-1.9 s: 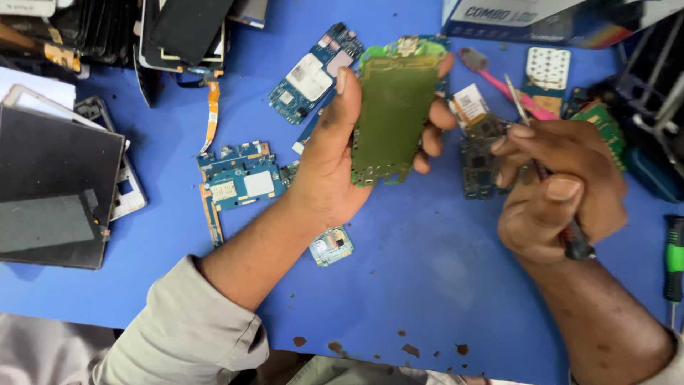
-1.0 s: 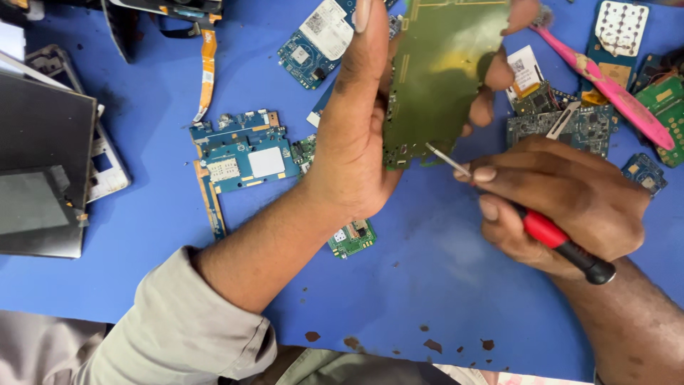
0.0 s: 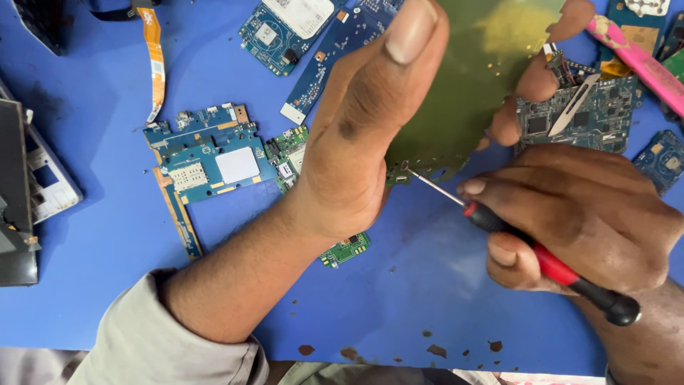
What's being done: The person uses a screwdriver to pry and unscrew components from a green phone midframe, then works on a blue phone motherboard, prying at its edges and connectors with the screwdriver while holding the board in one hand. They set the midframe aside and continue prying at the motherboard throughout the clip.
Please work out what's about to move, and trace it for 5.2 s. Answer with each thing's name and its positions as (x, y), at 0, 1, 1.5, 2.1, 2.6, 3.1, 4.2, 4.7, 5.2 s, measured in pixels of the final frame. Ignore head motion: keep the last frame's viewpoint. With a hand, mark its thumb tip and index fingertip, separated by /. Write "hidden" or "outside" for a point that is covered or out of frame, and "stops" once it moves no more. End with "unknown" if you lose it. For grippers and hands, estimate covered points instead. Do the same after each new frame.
green phone circuit board: (465, 70) (460, 65) (466, 68) (464, 76) (478, 100) (474, 106) (472, 112) (479, 116) (482, 108)
red and black screwdriver: (534, 251) (537, 245) (548, 241) (570, 206) (582, 176) (566, 180) (558, 178) (568, 188) (561, 199)
left hand: (364, 10)/(528, 32) (364, 18)/(521, 31) (366, 22)/(526, 31) (392, 26)/(520, 40) (470, 63)/(525, 53) (491, 114)/(516, 78) (486, 109)/(507, 77) (498, 111)/(528, 30) (494, 100)/(535, 35)
right hand: (488, 224)/(495, 187) (476, 212)/(489, 183) (496, 206)/(497, 179) (516, 171)/(528, 129) (524, 151)/(564, 95) (489, 166)/(559, 113) (491, 156)/(545, 102) (507, 169)/(552, 113) (504, 181)/(536, 130)

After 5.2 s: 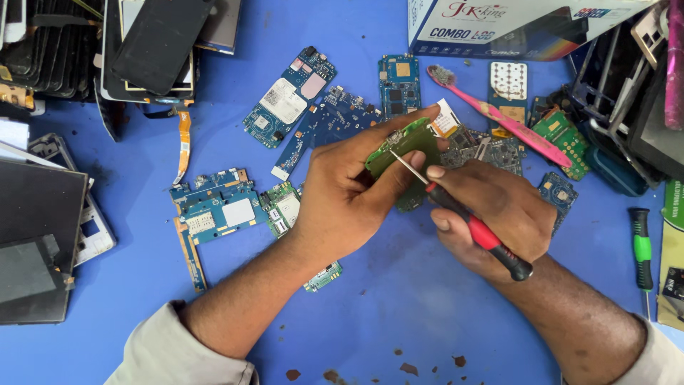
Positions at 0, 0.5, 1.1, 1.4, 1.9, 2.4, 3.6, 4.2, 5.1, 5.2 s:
green phone circuit board: (408, 163) (406, 163) (404, 159) (410, 166) (422, 177) (417, 173) (420, 178) (424, 195) (394, 185) (393, 186)
red and black screwdriver: (468, 220) (471, 221) (478, 225) (485, 238) (492, 257) (500, 252) (508, 201) (505, 219) (498, 239) (498, 239)
left hand: (416, 157)/(431, 117) (416, 154)/(432, 125) (415, 158)/(427, 140) (419, 170)/(433, 129) (409, 188)/(439, 140) (430, 179)/(432, 147) (429, 185)/(412, 153) (436, 196)/(432, 160) (434, 216)/(407, 229) (432, 214)/(412, 224)
right hand: (429, 210)/(446, 175) (436, 210)/(446, 171) (445, 201)/(449, 178) (463, 212)/(453, 188) (486, 235)/(456, 203) (486, 244)/(464, 189) (465, 178)/(468, 158) (429, 187)/(466, 185) (440, 207)/(465, 223) (440, 206)/(465, 221)

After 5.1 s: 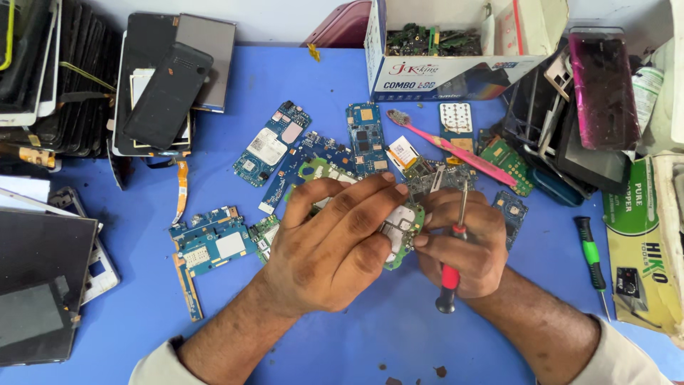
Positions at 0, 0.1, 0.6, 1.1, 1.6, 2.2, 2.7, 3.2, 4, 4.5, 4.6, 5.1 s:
green phone circuit board: (361, 211) (361, 211) (356, 206) (360, 210) (353, 202) (354, 205) (353, 204) (353, 204) (353, 199) (355, 194) (355, 195) (369, 207)
red and black screwdriver: (455, 251) (456, 251) (461, 234) (455, 230) (449, 235) (448, 236) (447, 235) (446, 234) (448, 221) (443, 220) (441, 220) (446, 225)
left hand: (392, 233)/(371, 246) (391, 232)/(375, 242) (389, 225)/(379, 238) (390, 225)/(381, 240) (378, 228)/(368, 252) (382, 237)/(367, 258) (388, 235)/(367, 256) (390, 237)/(366, 254) (384, 193)/(355, 186) (367, 182)/(351, 169) (365, 182)/(351, 173) (380, 195)/(368, 191)
right hand: (406, 228)/(425, 239) (406, 226)/(425, 238) (404, 217)/(434, 213) (412, 229)/(428, 208) (401, 226)/(418, 214) (402, 211)/(416, 216) (405, 210)/(417, 218) (407, 209)/(416, 217) (410, 218)/(418, 178) (410, 192)/(410, 179) (407, 193)/(410, 182) (403, 214)/(416, 188)

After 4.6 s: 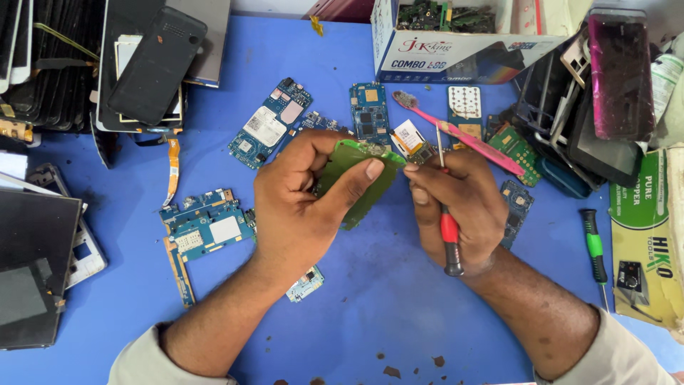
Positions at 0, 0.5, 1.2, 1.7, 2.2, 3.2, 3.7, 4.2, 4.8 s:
green phone circuit board: (358, 180) (372, 193) (369, 200) (367, 206) (374, 200) (387, 197) (387, 197) (337, 181) (320, 148)
red and black screwdriver: (448, 209) (453, 213) (452, 213) (451, 215) (452, 208) (452, 202) (450, 205) (428, 202) (413, 197)
left hand: (370, 166)/(355, 156) (385, 180)/(372, 176) (396, 194)/(382, 191) (397, 199)/(376, 205) (403, 199)/(388, 194) (403, 196)/(396, 183) (396, 196)/(395, 186) (330, 168)/(290, 159) (333, 134)/(314, 100)
right hand: (413, 180)/(417, 167) (407, 201)/(422, 175) (401, 198)/(421, 181) (402, 205)/(423, 186) (411, 198)/(424, 176) (409, 194)/(419, 179) (407, 195)/(413, 185) (389, 183)/(391, 166) (378, 185)/(387, 164)

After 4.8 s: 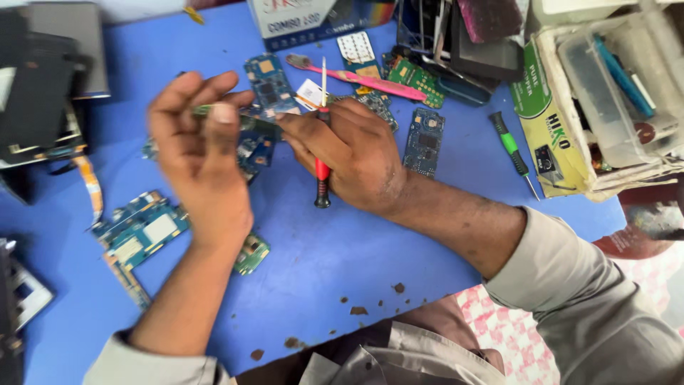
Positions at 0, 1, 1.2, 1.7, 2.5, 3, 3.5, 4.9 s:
green phone circuit board: (219, 123) (249, 145) (260, 146) (283, 168) (300, 193) (301, 199) stops
red and black screwdriver: (323, 144) (377, 85) (377, 93) (373, 104) (366, 107) (363, 109) (362, 114) (378, 89)
dark blue phone motherboard: (369, 112) (369, 112) (369, 112) (369, 112) (369, 112) (369, 112) (345, 143) (332, 130)
metal scalpel blade: hidden hidden hidden hidden hidden (334, 134) (334, 137) (332, 100)
left hand: (224, 105)/(197, 79) (245, 99)/(232, 74) (262, 106)/(251, 83) (295, 131)/(276, 109) (309, 157)/(298, 137) (338, 180)/(312, 115) (338, 177)/(314, 112) (319, 166)/(304, 99)
right hand: (290, 144)/(284, 119) (339, 98)/(334, 78) (348, 134)/(334, 96) (344, 131)/(336, 104) (338, 126)/(330, 110) (349, 119)/(340, 113) (340, 130)/(336, 116) (343, 105)/(350, 99)

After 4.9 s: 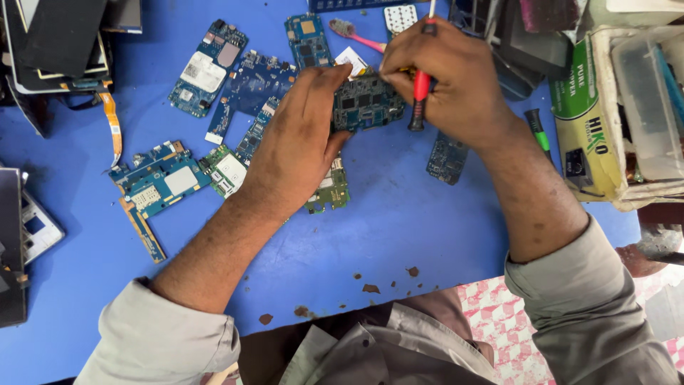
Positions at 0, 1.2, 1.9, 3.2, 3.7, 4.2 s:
red and black screwdriver: (424, 66) (422, 80) (428, 87) (431, 91) (434, 90) (438, 88)
dark blue phone motherboard: (367, 104) (351, 102) (327, 119) (308, 117) stops
metal scalpel blade: (374, 72) (363, 76) (360, 75) (363, 81) (367, 78) (368, 77)
left hand: (347, 140)/(347, 66) (347, 124)/(337, 75) (332, 93)/(336, 80) (333, 84)/(334, 75) stops
right hand: (383, 78)/(394, 73) (386, 78)/(391, 84) (374, 83)/(385, 77) (383, 90)/(392, 86) (383, 87)/(394, 82) (387, 83)/(397, 83)

